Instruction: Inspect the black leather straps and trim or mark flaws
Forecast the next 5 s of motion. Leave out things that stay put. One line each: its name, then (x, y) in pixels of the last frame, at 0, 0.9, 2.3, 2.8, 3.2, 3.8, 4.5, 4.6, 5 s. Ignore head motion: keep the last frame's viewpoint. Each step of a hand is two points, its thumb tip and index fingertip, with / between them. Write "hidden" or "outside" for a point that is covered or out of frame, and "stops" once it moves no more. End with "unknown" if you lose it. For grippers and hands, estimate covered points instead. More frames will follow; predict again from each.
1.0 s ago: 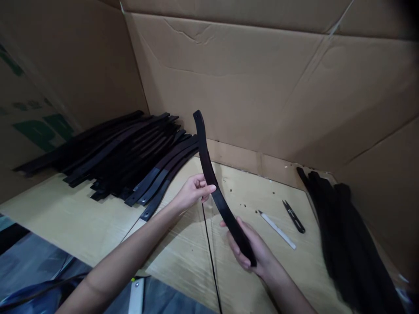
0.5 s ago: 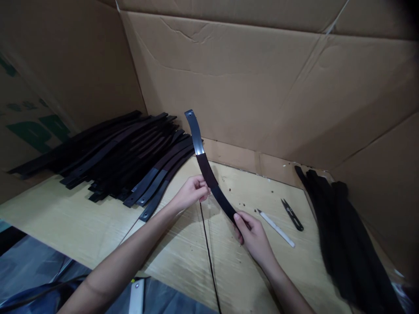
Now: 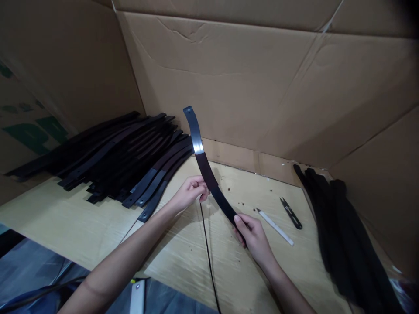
left hand: (206, 192)/(211, 193) (215, 193)/(208, 194) (216, 193)/(212, 194) (211, 196)/(218, 195) (215, 196)/(217, 200) (218, 195)/(215, 199) (217, 196)/(209, 204) (217, 196)/(213, 204) (220, 199)/(227, 194)
right hand: (234, 215)/(236, 231) (231, 214)/(229, 225) (232, 215)/(232, 228) (233, 215)/(233, 229) (234, 216)/(234, 231) (236, 216)/(222, 224) (234, 214)/(225, 223) (234, 215)/(225, 223) (236, 215)/(226, 230)

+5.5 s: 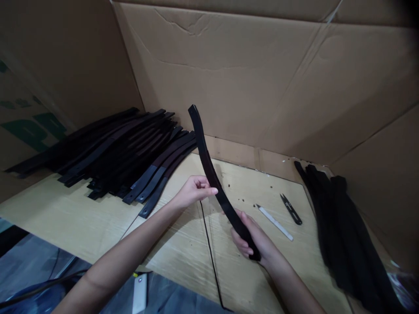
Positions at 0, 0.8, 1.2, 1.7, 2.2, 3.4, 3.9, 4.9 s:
left hand: (219, 191)/(212, 194) (212, 193)/(214, 196) (218, 197)/(224, 194) (218, 185)/(208, 191) (218, 190)/(215, 194) (215, 192)/(218, 192) (218, 188)/(215, 193) (217, 187)/(214, 191)
right hand: (237, 211)/(222, 214) (233, 212)/(228, 214) (233, 215)/(224, 223) (233, 212)/(230, 218) (238, 208)/(239, 223) (228, 219)/(229, 219) (226, 221)/(220, 215) (237, 209)/(229, 222)

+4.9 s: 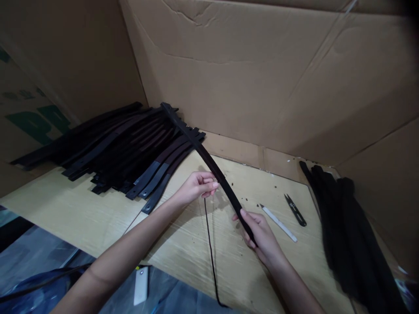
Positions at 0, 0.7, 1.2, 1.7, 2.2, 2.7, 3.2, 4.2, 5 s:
left hand: (221, 185)/(218, 189) (218, 186)/(216, 186) (210, 192)/(224, 180) (212, 190)/(220, 183) (218, 188)/(222, 187) (219, 188)/(219, 182) (214, 189)/(217, 184) (222, 191)/(224, 184) (223, 187)/(223, 187)
right hand: (240, 208)/(232, 220) (237, 211)/(236, 213) (240, 211)/(240, 211) (238, 209)/(237, 216) (240, 212)/(238, 219) (237, 211)/(231, 212) (233, 213)/(231, 212) (237, 215)/(227, 226) (238, 208)/(238, 225)

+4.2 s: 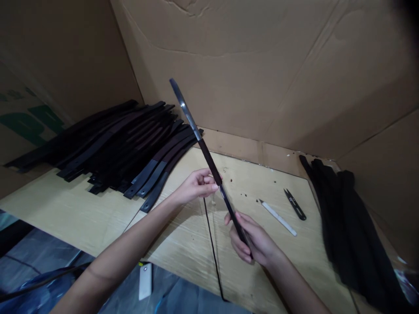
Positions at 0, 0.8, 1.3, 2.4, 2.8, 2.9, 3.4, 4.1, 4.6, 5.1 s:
right hand: (235, 211)/(226, 222) (237, 204)/(237, 222) (237, 208)/(227, 215) (231, 210)/(226, 214) (231, 211)/(226, 215) (231, 210)/(224, 213) (239, 210)/(224, 217) (234, 209)/(228, 209) (238, 204)/(233, 209) (239, 205)/(238, 219)

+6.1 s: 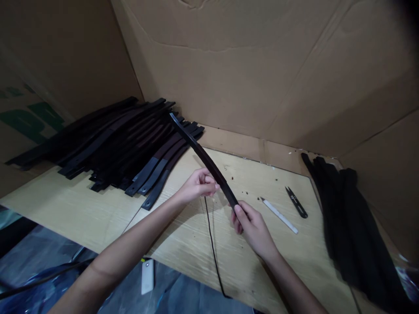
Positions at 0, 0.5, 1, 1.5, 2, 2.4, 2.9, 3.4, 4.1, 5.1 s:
left hand: (221, 188)/(219, 181) (218, 189)/(219, 184) (225, 190)/(230, 181) (224, 185)/(219, 181) (215, 189)/(219, 181) (214, 189)/(220, 185) (223, 188)/(229, 182) (225, 184)/(222, 184) (217, 191)/(224, 185) unknown
right hand: (234, 206)/(232, 216) (236, 206)/(232, 218) (240, 208)/(229, 226) (232, 207)/(227, 207) (235, 207)/(231, 207) (234, 206)/(231, 210) (238, 208)/(231, 214) (236, 205)/(230, 210) (237, 203)/(236, 220) (237, 204)/(229, 213)

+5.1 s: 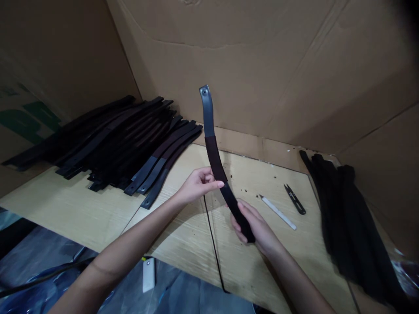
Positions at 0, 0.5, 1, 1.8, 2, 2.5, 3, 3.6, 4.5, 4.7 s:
right hand: (236, 201)/(228, 210) (236, 201)/(237, 214) (236, 202)/(230, 210) (238, 199)/(235, 215) (237, 200)/(234, 215) (238, 201)/(231, 212) (236, 202)/(223, 205) (236, 201)/(230, 202) stops

